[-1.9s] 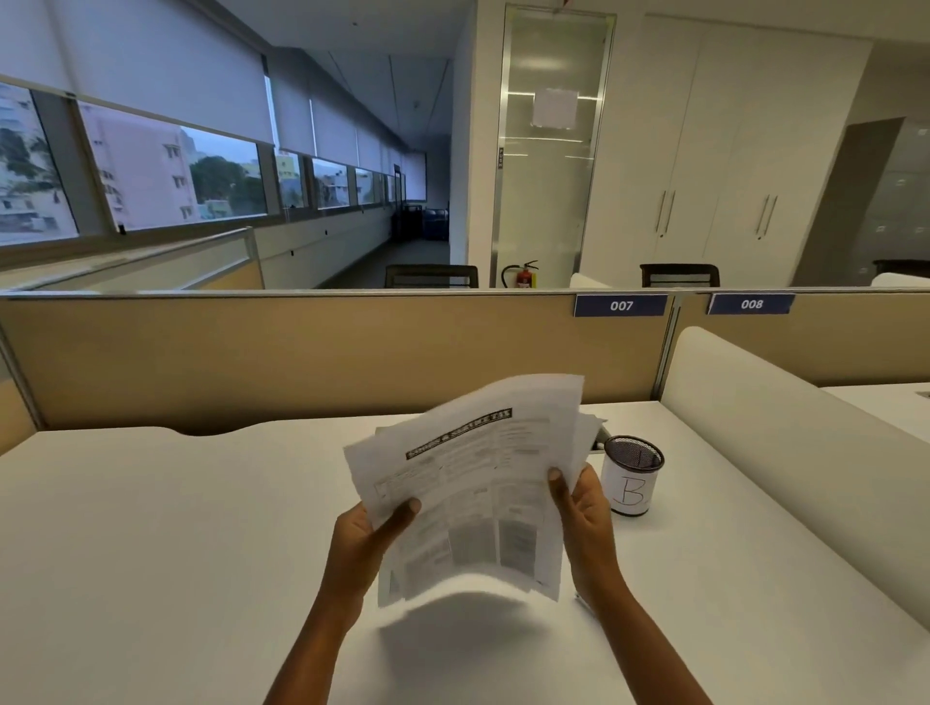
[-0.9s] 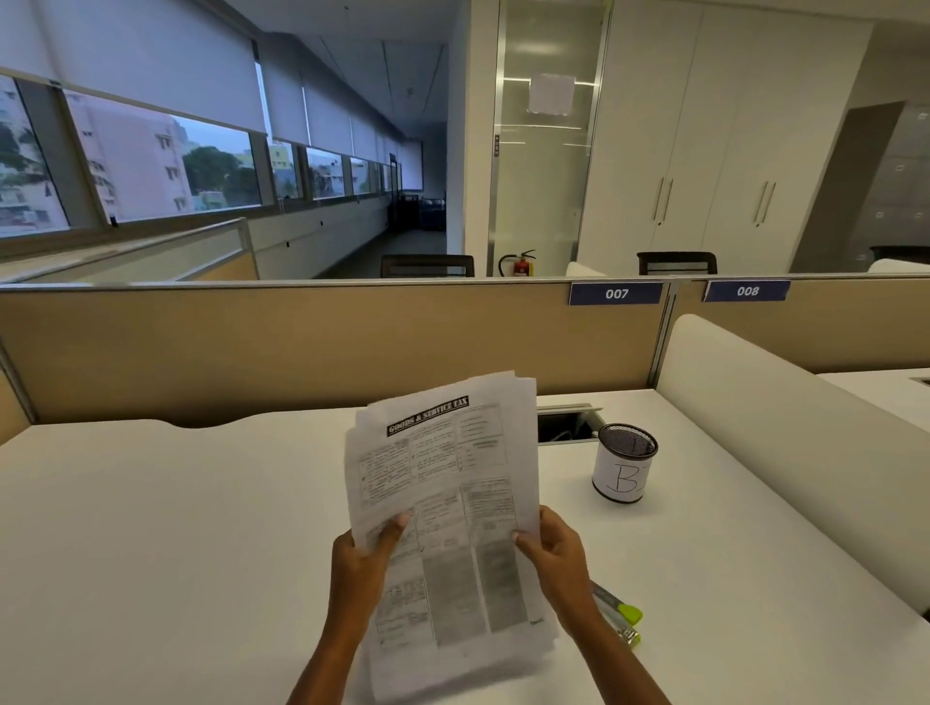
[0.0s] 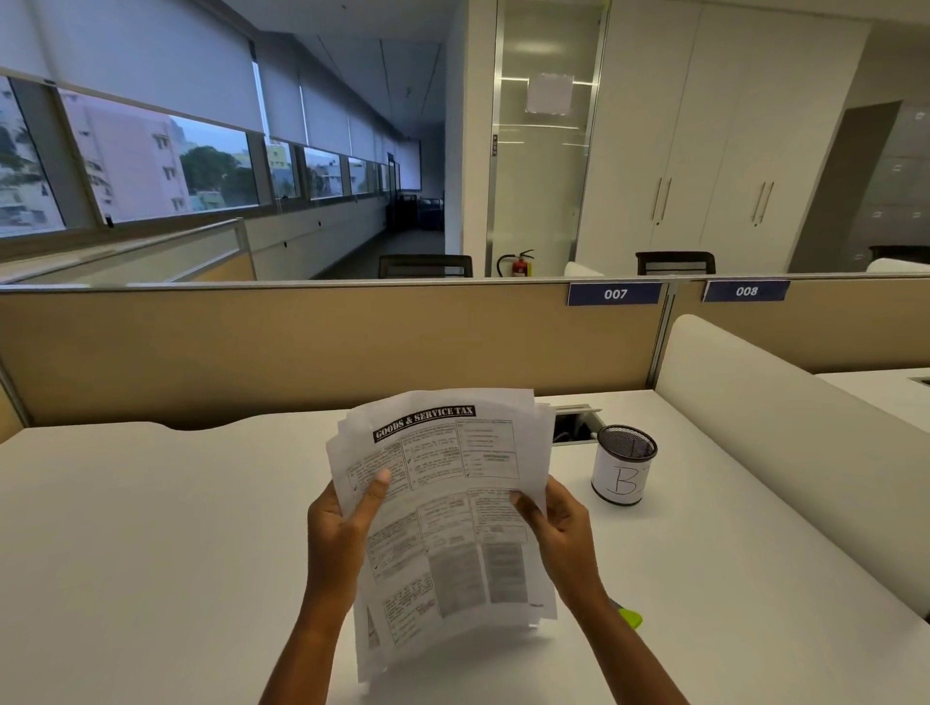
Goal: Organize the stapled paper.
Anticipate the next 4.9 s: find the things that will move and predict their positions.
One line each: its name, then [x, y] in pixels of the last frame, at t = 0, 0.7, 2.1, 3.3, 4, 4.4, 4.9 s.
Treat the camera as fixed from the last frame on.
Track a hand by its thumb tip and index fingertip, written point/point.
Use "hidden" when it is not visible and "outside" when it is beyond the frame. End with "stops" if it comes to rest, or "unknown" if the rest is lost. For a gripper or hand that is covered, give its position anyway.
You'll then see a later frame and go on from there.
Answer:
stack of printed paper sheets: [443, 520] [439, 498] [452, 491] [442, 512] [449, 512] [439, 516] [453, 529]
left hand: [382, 476]/[385, 468] [388, 507]/[403, 507] [435, 560]/[422, 560] [356, 436]/[333, 367] [392, 443]/[388, 439] [363, 492]/[390, 491] [352, 486]/[386, 486]
right hand: [514, 494]/[510, 477] [495, 557]/[505, 527] [504, 546]/[509, 517] [556, 416]/[534, 402] [505, 471]/[512, 438] [514, 500]/[516, 484] [539, 500]/[543, 498]

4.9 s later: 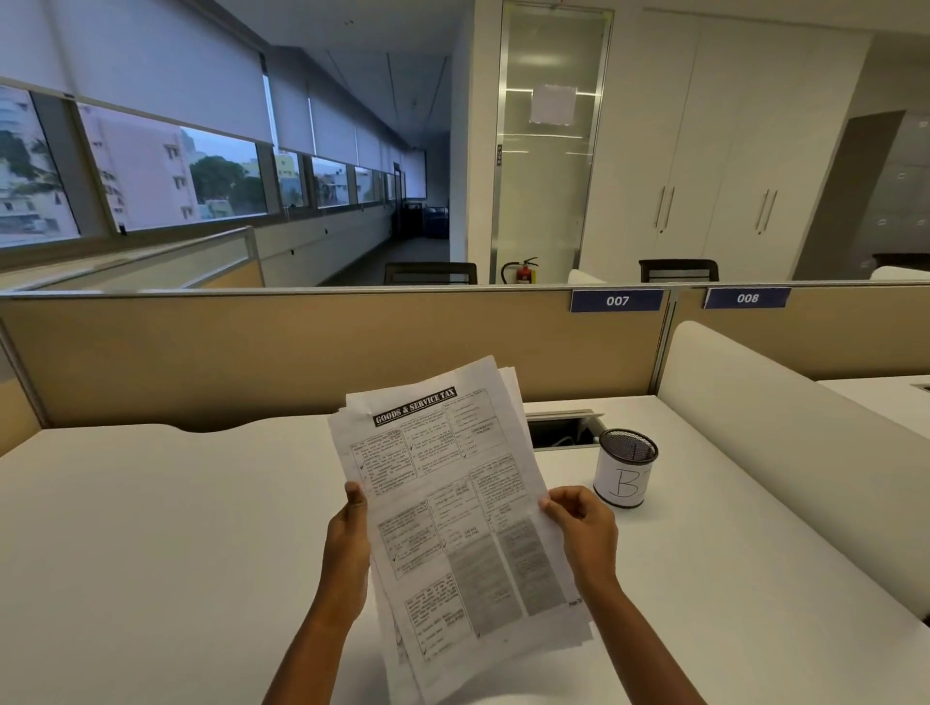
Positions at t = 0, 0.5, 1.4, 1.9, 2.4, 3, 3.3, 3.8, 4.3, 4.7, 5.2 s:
stack of printed paper sheets: [458, 526] [461, 528] [453, 523] [458, 516] [451, 541] [456, 523] [453, 453] [442, 504] [433, 519] [437, 536] [445, 531]
silver and green stapler: [606, 605] [606, 605] [606, 605] [606, 605] [606, 605] [606, 605] [606, 605] [606, 605] [582, 586] [588, 585] [549, 485]
left hand: [361, 483]/[394, 484] [362, 494]/[398, 494] [335, 488]/[368, 493] [357, 486]/[387, 490] [381, 500]/[391, 526] [391, 488]/[401, 484] [407, 459]/[403, 454] [403, 502]/[401, 488] [391, 491]/[397, 486] [395, 500]/[401, 494] [405, 491]/[409, 487]
right hand: [541, 499]/[545, 498] [547, 492]/[546, 500] [545, 496]/[549, 513] [536, 500]/[541, 514] [513, 533]/[518, 545] [503, 543]/[507, 530] [509, 477]/[514, 467] [507, 506]/[504, 501] [573, 581]/[589, 575] [567, 564]/[558, 569] [561, 474]/[544, 468]

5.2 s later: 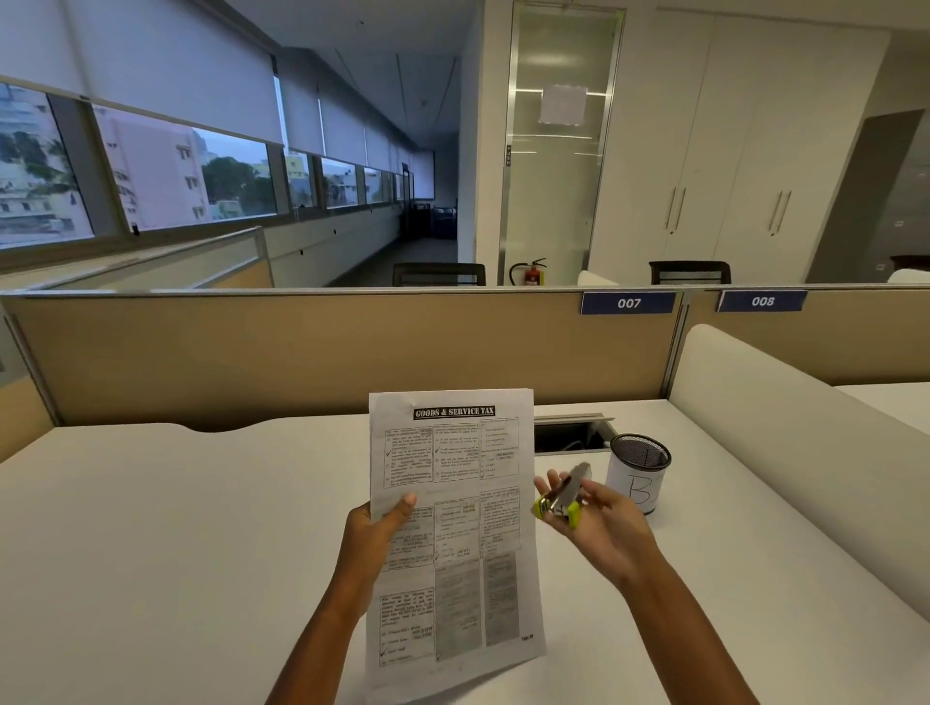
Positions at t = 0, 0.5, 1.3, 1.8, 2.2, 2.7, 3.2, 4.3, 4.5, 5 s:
stack of printed paper sheets: [455, 538] [479, 538] [488, 545] [481, 556] [466, 562] [468, 561] [451, 567] [460, 533] [462, 537] [403, 493]
silver and green stapler: [564, 494] [525, 370] [506, 383] [486, 393] [474, 393] [476, 394] [567, 413] [619, 602] stops
left hand: [414, 496]/[418, 492] [444, 490]/[450, 483] [446, 494]/[455, 491] [460, 492]/[460, 482] [480, 435]/[470, 409] [483, 433]/[470, 397] [399, 431]/[405, 444] [377, 417]/[386, 425] [362, 418]/[363, 413] [329, 524]/[338, 519]
right hand: [573, 481]/[556, 474] [528, 379]/[529, 341] [500, 397]/[501, 357] [479, 402]/[479, 370] [465, 405]/[467, 376] [466, 400]/[467, 372] [560, 400]/[570, 374] [524, 558]/[522, 548] [539, 582]/[529, 576] [470, 532]/[469, 524]

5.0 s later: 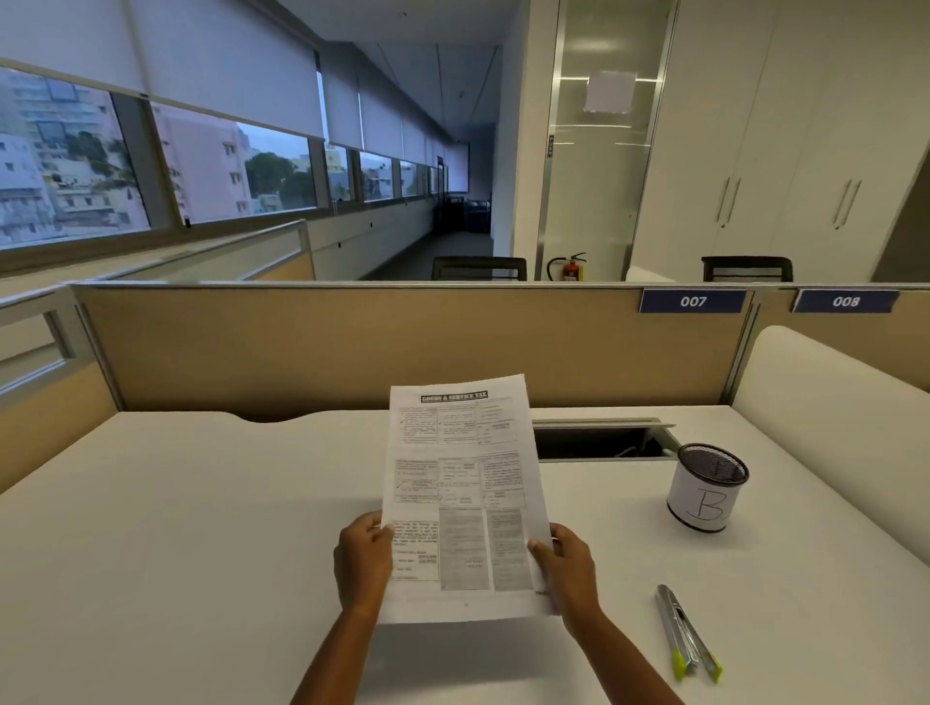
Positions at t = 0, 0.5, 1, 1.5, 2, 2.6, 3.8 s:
stack of printed paper sheets: [462, 497] [377, 490] [359, 481] stops
silver and green stapler: [686, 632] [686, 632] [686, 632] [686, 632] [686, 632] [672, 619] hidden
left hand: [387, 527]/[395, 521] [311, 503]/[311, 493] [313, 508]/[314, 502] [318, 504]/[316, 493] [362, 494]/[356, 513] [443, 556]/[422, 585] [405, 510]/[379, 473]
right hand: [531, 542]/[529, 534] [431, 517]/[433, 509] [402, 513]/[411, 500] [404, 507]/[415, 488] [440, 531]/[446, 503] [666, 621]/[683, 594] [428, 499]/[444, 474]

